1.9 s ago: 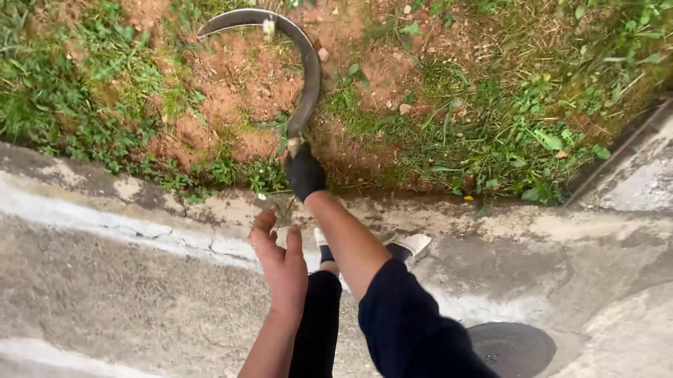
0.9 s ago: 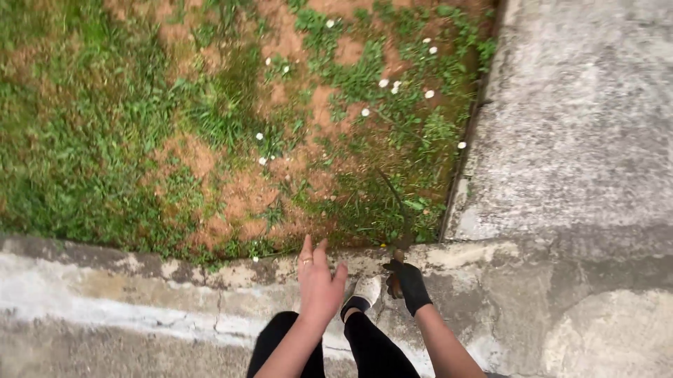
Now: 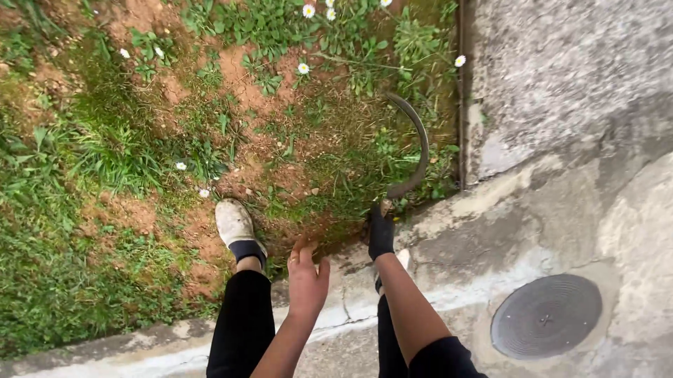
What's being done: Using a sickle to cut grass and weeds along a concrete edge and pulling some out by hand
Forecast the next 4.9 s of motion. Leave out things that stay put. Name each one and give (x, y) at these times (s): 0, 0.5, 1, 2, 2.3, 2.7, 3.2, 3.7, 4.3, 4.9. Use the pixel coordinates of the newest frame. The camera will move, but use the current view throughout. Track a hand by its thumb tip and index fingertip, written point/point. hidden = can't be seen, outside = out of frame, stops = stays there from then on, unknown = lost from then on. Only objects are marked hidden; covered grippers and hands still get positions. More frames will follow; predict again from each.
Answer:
curved sickle with wooden handle: (423, 158) (350, 106) (381, 96) (356, 53) (231, 129) outside (278, 8) (190, 92) (193, 92) (192, 98)
left hand: (325, 260)/(316, 246) (257, 235)/(251, 224) (232, 221)/(229, 214) (226, 216)/(223, 209) (226, 212)/(223, 204) (217, 211)/(215, 201) (207, 204)/(204, 195) (194, 209)/(191, 198) (186, 226)/(180, 215) (187, 240)/(181, 229)
right hand: (379, 204)/(372, 213) (292, 133)/(288, 140) (305, 114)/(315, 121) (299, 115)/(304, 118) (245, 181)/(254, 178) (319, 38)/(329, 36) (254, 79)/(265, 81) (211, 149)/(226, 156) (222, 159)/(231, 152) (215, 173)/(223, 168)

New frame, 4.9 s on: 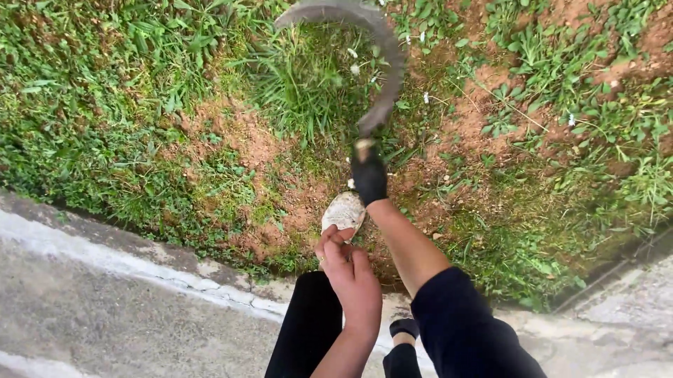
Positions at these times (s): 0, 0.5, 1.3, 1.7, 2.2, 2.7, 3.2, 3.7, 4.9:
curved sickle with wooden handle: (391, 68) (284, 128) (236, 191) (256, 168) (251, 200) (255, 191) (259, 148) (356, 64) (360, 108)
bunch of long green grass: (307, 82) (307, 82) (307, 82) (307, 82) (307, 82) (307, 82) (307, 82) (307, 82) (316, 98)
left hand: (353, 254)/(354, 238) (341, 252)/(340, 234) (337, 244)/(336, 230) (356, 248)/(356, 230) (364, 247)/(363, 228) (368, 239)/(369, 221) (368, 235)/(370, 217) (376, 227)/(374, 207) (300, 91)/(308, 97)
right hand: (354, 155)/(360, 153) (309, 200)/(314, 194) (318, 200)/(318, 202) (370, 136)/(379, 140) (320, 182)/(333, 175) (324, 181)/(333, 180) (342, 153)/(354, 164) (423, 97)/(435, 101) (370, 161)/(365, 164)

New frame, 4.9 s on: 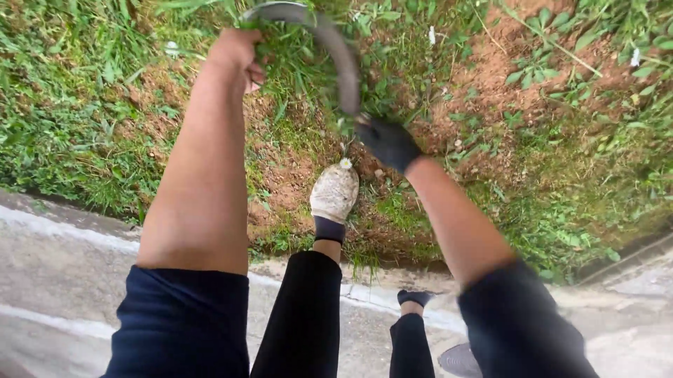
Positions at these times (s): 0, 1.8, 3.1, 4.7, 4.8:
curved sickle with wooden handle: (341, 55) (428, 118) outside outside outside
bunch of long green grass: (276, 47) (367, 112) hidden hidden hidden
left hand: (256, 37)/(269, 44) (350, 113)/(361, 117) outside/(617, 377) (602, 18)/outside outside
right hand: (357, 125)/(353, 127) (431, 194)/(429, 195) (607, 279)/(580, 284) outside outside

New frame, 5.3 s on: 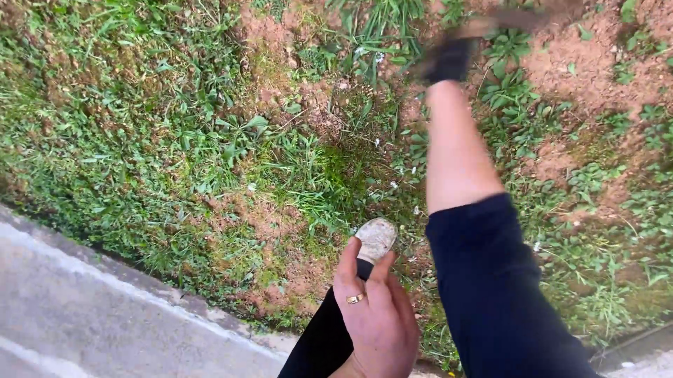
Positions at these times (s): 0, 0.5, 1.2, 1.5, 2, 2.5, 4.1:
curved sickle with wooden handle: (526, 19) outside (344, 37) (474, 9) (440, 38) (402, 71) (525, 234)
left hand: (389, 279)/(389, 257) (386, 268)/(389, 245) (389, 282)/(391, 254) (371, 267)/(374, 248) (363, 269)/(366, 250) (367, 282)/(374, 260) (422, 375)/(421, 359)
right hand: (454, 46)/(460, 41) (442, 30)/(442, 32) (355, 124)/(363, 121) (394, 54)/(397, 61) (379, 91)/(389, 83) (352, 126)/(355, 118) (438, 241)/(444, 239)

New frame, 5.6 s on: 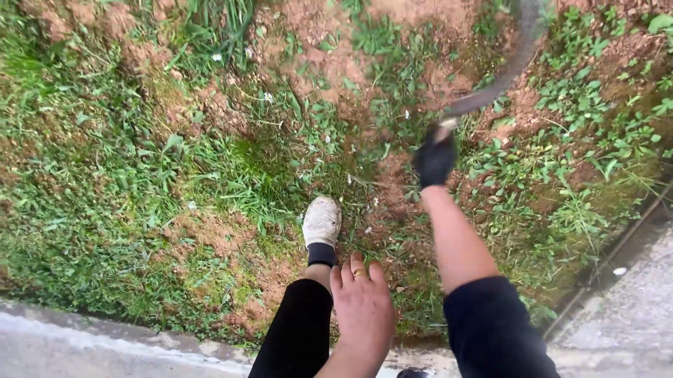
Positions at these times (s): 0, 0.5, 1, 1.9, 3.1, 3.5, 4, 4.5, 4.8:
curved sickle with wooden handle: (513, 71) (358, 57) (407, 28) (372, 145) outside outside outside outside outside
left hand: (378, 281)/(373, 268) (373, 274)/(371, 257) (383, 259)/(367, 242) (395, 311)/(393, 287) outside/(474, 370) outside outside outside outside
right hand: (430, 130)/(430, 135) (354, 131)/(357, 138) (401, 78)/(393, 78) (374, 221)/(382, 213) outside outside outside outside outside

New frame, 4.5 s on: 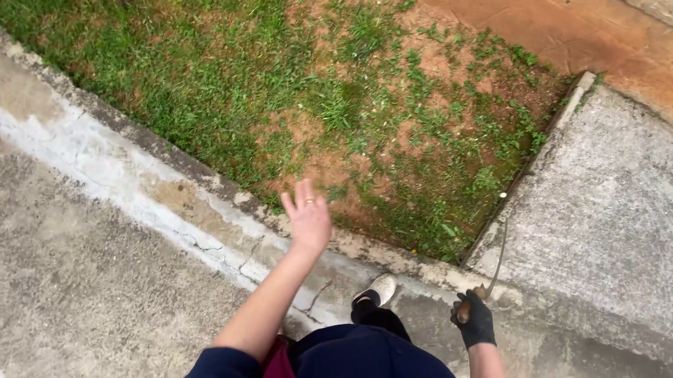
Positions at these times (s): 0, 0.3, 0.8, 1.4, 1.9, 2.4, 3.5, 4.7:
curved sickle with wooden handle: (498, 265) (389, 263) (317, 253) (274, 169) (282, 187) (238, 195) (320, 176) (332, 140)
left hand: (320, 217)/(317, 203) (180, 265)/(157, 246) (97, 257)/(68, 245) (82, 175)/(53, 158) (108, 132)/(91, 112) (107, 85)/(91, 50) (215, 106)/(224, 85) (218, 120)/(224, 117)
right hand: (468, 291)/(461, 293) (387, 263)/(380, 265) (311, 249)/(305, 254) (267, 179)/(265, 186) (275, 185)/(271, 189) (217, 202)/(218, 201) (243, 171)/(242, 176) (298, 126)/(298, 137)

